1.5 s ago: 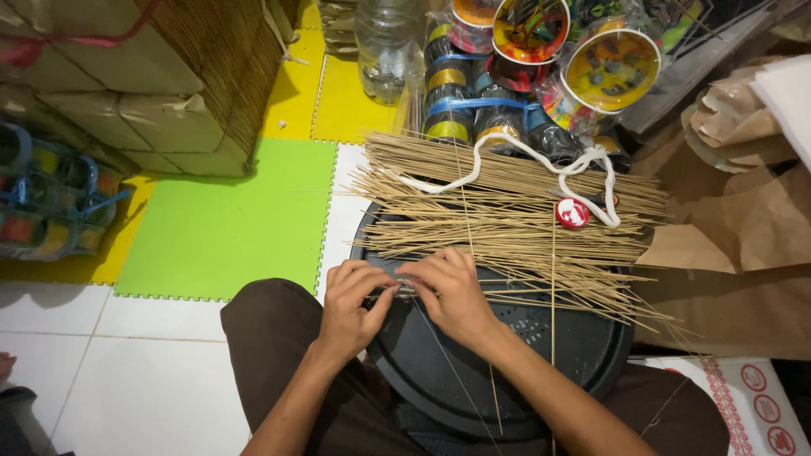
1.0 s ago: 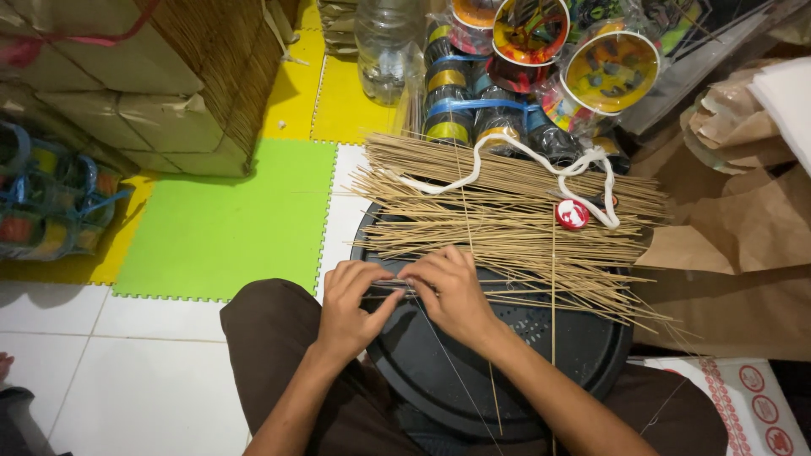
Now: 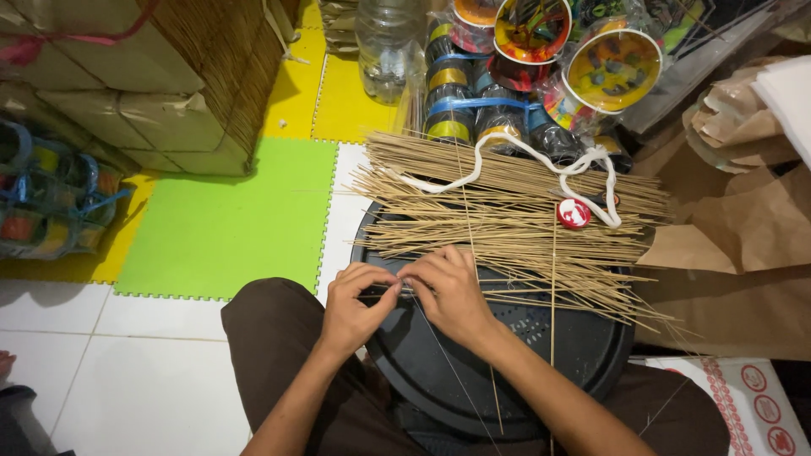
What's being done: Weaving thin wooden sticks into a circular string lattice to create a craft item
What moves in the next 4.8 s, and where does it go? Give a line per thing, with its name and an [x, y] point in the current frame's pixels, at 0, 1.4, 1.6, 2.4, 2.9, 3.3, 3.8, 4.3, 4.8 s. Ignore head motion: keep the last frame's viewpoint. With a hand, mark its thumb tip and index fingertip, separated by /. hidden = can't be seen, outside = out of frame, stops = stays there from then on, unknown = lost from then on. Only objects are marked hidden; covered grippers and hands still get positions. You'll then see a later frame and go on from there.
thin wooden stick cross frame with string: [553, 293] [551, 292] [551, 292] [542, 292] [539, 287] [540, 291] [542, 289] [538, 289] [533, 288]
right hand: [407, 280]/[401, 279] [406, 282]/[401, 279] [407, 281]/[402, 278] [404, 282]/[397, 274] [565, 220]/[574, 210] [564, 224]/[569, 214] [573, 218]/[581, 213] [507, 239]/[509, 220] [401, 281]/[392, 254]

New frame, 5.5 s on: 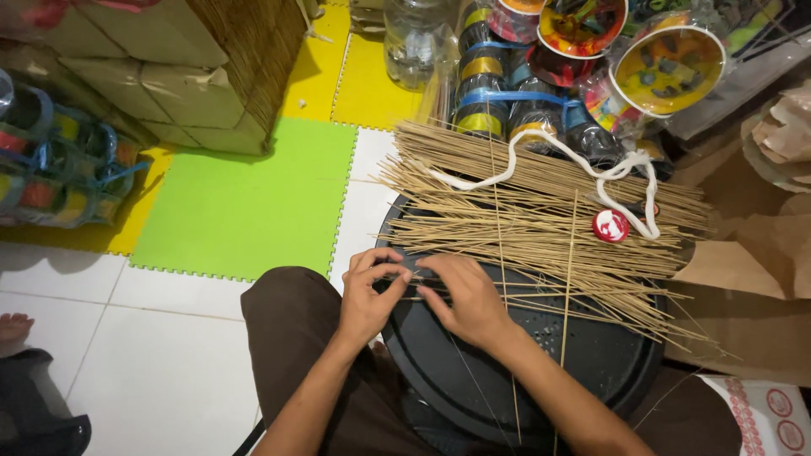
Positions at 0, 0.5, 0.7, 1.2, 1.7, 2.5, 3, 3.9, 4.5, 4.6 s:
right hand: [420, 289]/[419, 261] [424, 292]/[420, 273] [424, 292]/[420, 273] [420, 293]/[418, 272] [435, 272]/[425, 248] stops

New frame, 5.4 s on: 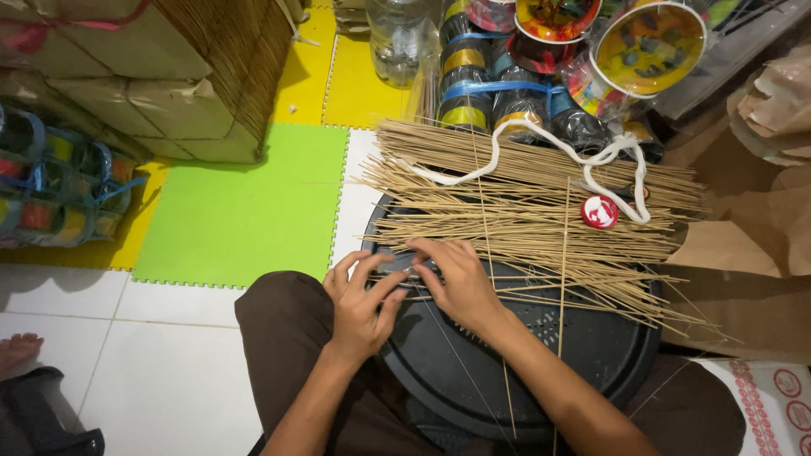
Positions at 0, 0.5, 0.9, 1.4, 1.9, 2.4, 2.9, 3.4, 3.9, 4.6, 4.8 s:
thin wooden stick cross frame with string: [561, 285] [567, 288] [569, 287] [570, 287] [572, 287] [576, 286] [579, 286] stops
left hand: [404, 290]/[409, 275] [421, 298]/[417, 270] [416, 301]/[410, 264] [421, 305]/[419, 269] [415, 303]/[406, 257] [382, 288]/[370, 247] [353, 254]/[391, 250] [345, 254]/[390, 249] [425, 326]/[391, 251] [440, 324]/[408, 248] [434, 312]/[401, 241]
right hand: [417, 268]/[407, 243] [423, 267]/[415, 236] [427, 265]/[420, 234] [428, 262]/[423, 229] [429, 262]/[423, 228] [433, 256]/[430, 224] [436, 256]/[435, 226] stops

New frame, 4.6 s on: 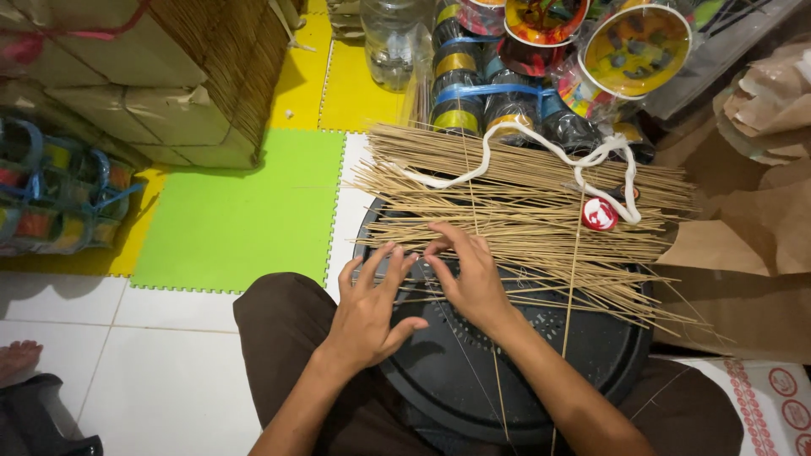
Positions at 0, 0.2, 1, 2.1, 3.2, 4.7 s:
left hand: [430, 326]/[397, 250] [424, 313]/[391, 243] [337, 260]/[349, 231] [434, 353]/[396, 269] [428, 341]/[397, 250] [412, 278]/[397, 241]

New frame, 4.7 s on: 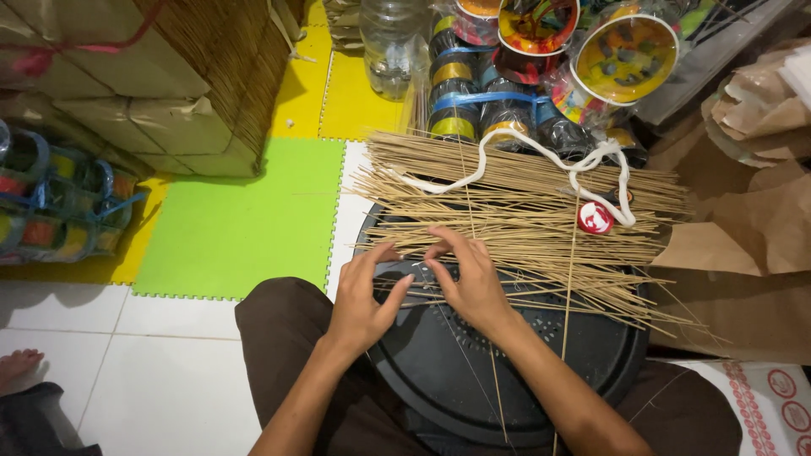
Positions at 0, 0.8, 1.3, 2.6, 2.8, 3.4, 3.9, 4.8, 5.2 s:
left hand: [410, 280]/[395, 244] [411, 288]/[400, 244] [393, 278]/[389, 243] [430, 298]/[422, 260] [423, 294]/[412, 261] [368, 256]/[422, 263] [443, 311]/[431, 260] [407, 273]/[407, 252] [421, 270]/[423, 263]

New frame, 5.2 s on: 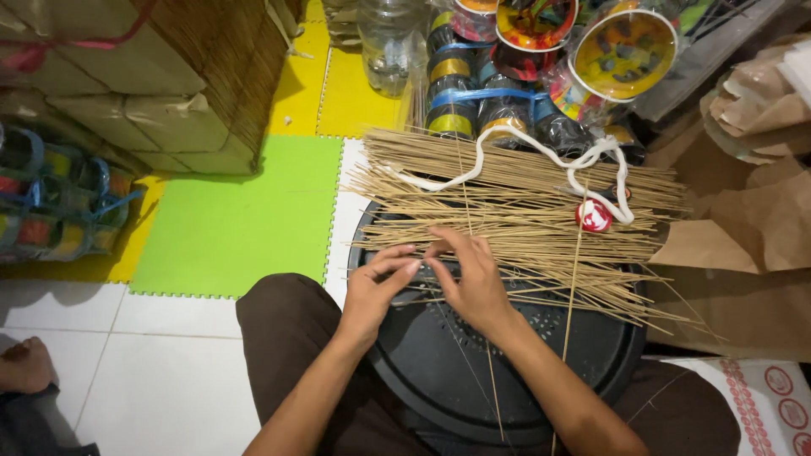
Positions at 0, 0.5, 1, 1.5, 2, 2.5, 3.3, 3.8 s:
left hand: [418, 268]/[419, 261] [404, 260]/[406, 264] [416, 270]/[421, 261] [413, 268]/[413, 265] [399, 257]/[402, 270] [408, 273]/[419, 246] [410, 266]/[413, 254] [419, 268]/[418, 266]

